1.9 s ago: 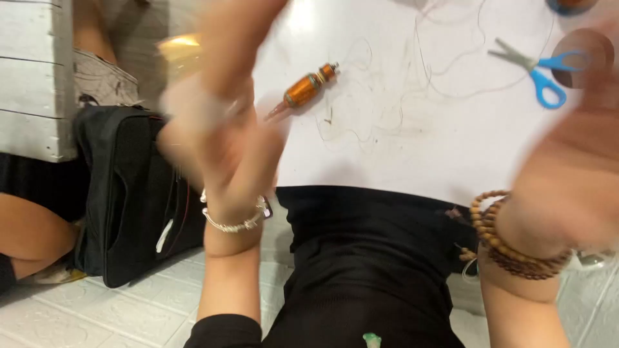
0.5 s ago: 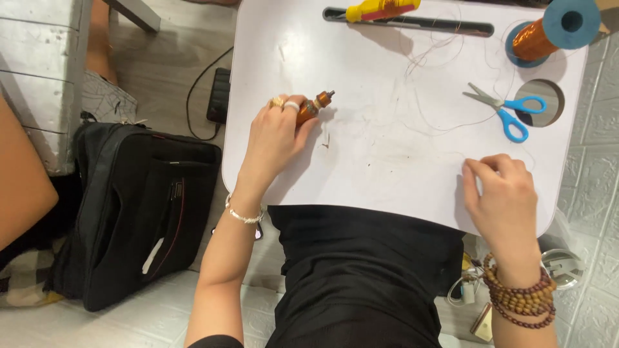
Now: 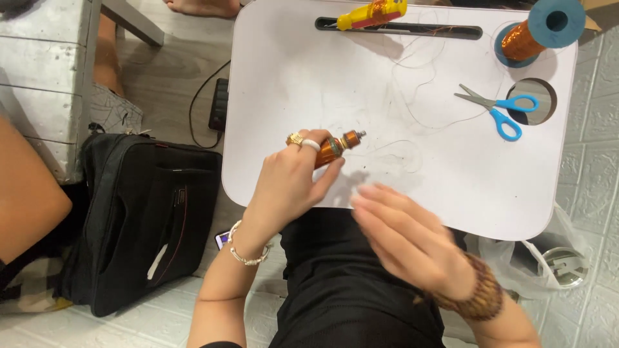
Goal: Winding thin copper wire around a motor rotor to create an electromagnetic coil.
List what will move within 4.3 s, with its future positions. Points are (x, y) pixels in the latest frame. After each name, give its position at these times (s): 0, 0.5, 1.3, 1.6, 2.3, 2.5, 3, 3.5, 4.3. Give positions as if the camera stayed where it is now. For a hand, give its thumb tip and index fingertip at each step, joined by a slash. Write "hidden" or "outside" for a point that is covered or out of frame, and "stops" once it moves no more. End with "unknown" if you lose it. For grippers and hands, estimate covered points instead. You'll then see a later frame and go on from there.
copper-wound motor rotor: (329, 150) (333, 161) (337, 167) (346, 171) (335, 170) (332, 168) (342, 177) (330, 164) (346, 184)
thin copper wire strand: (426, 126) (413, 130) (413, 127) (414, 124) (400, 125) (399, 122) (403, 123) (430, 120) (446, 157)
left hand: (335, 160)/(326, 136) (342, 173)/(329, 147) (354, 172)/(343, 157) (360, 174)/(350, 158) (352, 170)/(341, 158) (346, 168)/(340, 159) (355, 179)/(355, 172) (340, 168)/(344, 161) (374, 190)/(363, 188)
right hand: (358, 224)/(354, 208) (364, 171)/(361, 162) (397, 194)/(392, 168) (348, 206)/(343, 197) (412, 185)/(403, 188) (411, 187)/(399, 191) (371, 167)/(365, 168) (442, 170)/(454, 165) (404, 198)/(393, 189)

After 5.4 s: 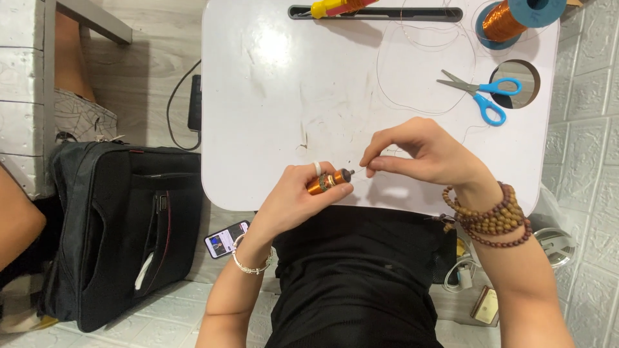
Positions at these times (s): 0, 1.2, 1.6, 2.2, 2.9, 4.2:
copper-wound motor rotor: (326, 182) (314, 163) (313, 160) (321, 161) (325, 162) hidden
thin copper wire strand: (366, 170) (448, 189) (448, 189) (448, 189) (448, 189) hidden
left hand: (348, 190)/(338, 192) (336, 166)/(328, 166) (334, 165)/(324, 171) (341, 168)/(330, 177) (346, 168)/(337, 170) outside

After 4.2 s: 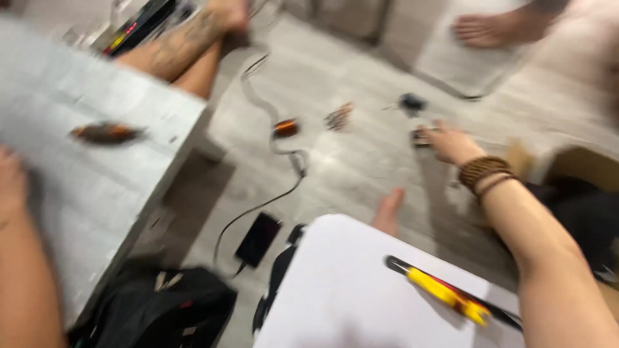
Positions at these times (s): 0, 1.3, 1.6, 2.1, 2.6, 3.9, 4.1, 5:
copper-wound motor rotor: hidden (351, 284) (330, 223) (325, 223) (327, 234) (347, 305) (351, 321) (312, 241)
thin copper wire strand: hidden hidden hidden (388, 262) (395, 274) hidden hidden (428, 256)
small dark printed box: (423, 137) (283, 56) hidden hidden hidden hidden hidden hidden
left hand: (51, 163)/(53, 160) (358, 296)/(360, 293) (344, 231)/(337, 230) (336, 226)/(320, 234) (340, 237)/(324, 240) unknown
right hand: (443, 151)/(424, 127) (297, 76)/(289, 56) (439, 201)/(422, 183) (398, 288)/(397, 275) (409, 297)/(404, 282) (345, 120)/(334, 112) (357, 132)/(352, 122) (360, 283)/(365, 257)

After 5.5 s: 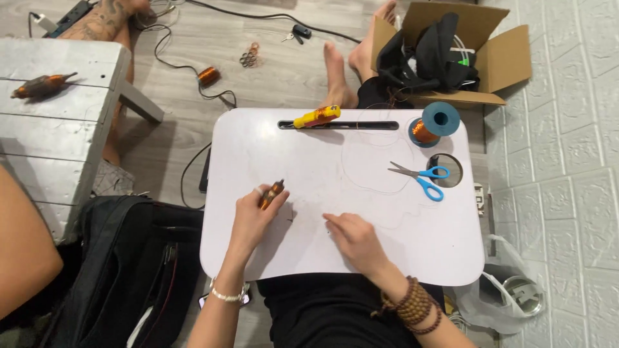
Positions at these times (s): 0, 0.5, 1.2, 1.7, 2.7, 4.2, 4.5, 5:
copper-wound motor rotor: (271, 195) (292, 169) (296, 167) (294, 169) (330, 146) (341, 190) (348, 205) (355, 217)
thin copper wire strand: (324, 215) (374, 213) (378, 220) (377, 215) (360, 149) (383, 198) (380, 211) (375, 231)
left hand: (288, 195)/(279, 196) (301, 161)/(306, 169) (296, 170)/(304, 163) (300, 173)/(305, 171) (349, 155)/(354, 134) (352, 200)/(352, 183) (358, 210)/(356, 198) (364, 225)/(370, 194)
right hand: (328, 223)/(322, 214) (383, 217)/(375, 214) (390, 227)/(384, 225) (393, 219)/(392, 218) (360, 156)/(355, 154) (381, 174)/(379, 176) (386, 183)/(382, 187) (371, 184)/(370, 186)

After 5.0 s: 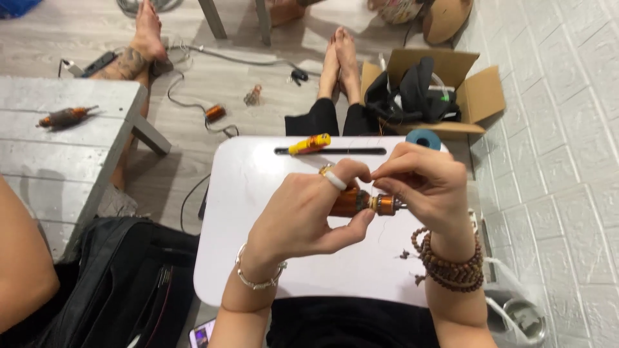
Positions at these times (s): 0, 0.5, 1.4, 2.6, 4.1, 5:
copper-wound motor rotor: (358, 203) (355, 197) (343, 176) (360, 195) (351, 180) (341, 162)
thin copper wire strand: (377, 227) (384, 226) (372, 221) (374, 172) (375, 213) (362, 192)
left hand: (366, 211)/(370, 182) (364, 206)/(377, 182) (357, 187)/(360, 158) (375, 218)/(368, 176) (370, 202)/(360, 166) (362, 184)/(352, 142)
right hand: (372, 179)/(371, 181) (370, 178)/(366, 178) (366, 172)/(359, 172) (379, 165)/(377, 158) (378, 183)/(377, 171) (367, 189)/(362, 179)

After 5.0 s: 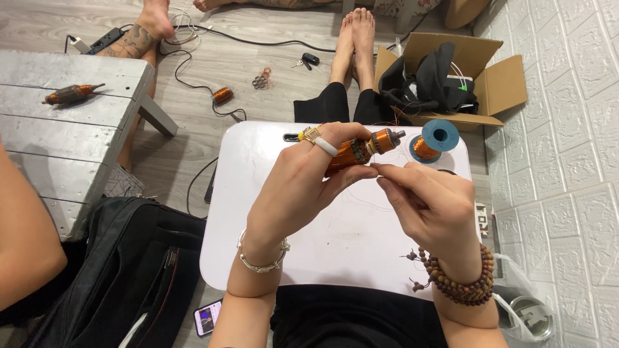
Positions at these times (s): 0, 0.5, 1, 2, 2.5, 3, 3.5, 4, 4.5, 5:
copper-wound motor rotor: (356, 152) (365, 159) (377, 177) (379, 202) (378, 204) (379, 203) (377, 194) (357, 166) (357, 174) (367, 179)
thin copper wire strand: (375, 184) (380, 179) (389, 194) (392, 192) (390, 191) (390, 190) (399, 192) (390, 196) (394, 199) (396, 201)
left hand: (376, 176)/(368, 131) (376, 178)/(370, 139) (378, 190)/(382, 163) (379, 213)/(383, 187) (379, 217)/(381, 191) (380, 216)/(383, 189) (381, 208)/(378, 180) (378, 185)/(367, 151) (376, 189)/(367, 156) (380, 195)/(375, 167)
right hand: (380, 181)/(376, 171) (385, 183)/(386, 177) (396, 189)/(399, 184) (400, 197)/(403, 189) (397, 194)/(400, 188) (397, 193)/(401, 187) (406, 199)/(412, 191) (403, 181)/(405, 173) (402, 173)/(400, 164) (407, 171)/(402, 163)

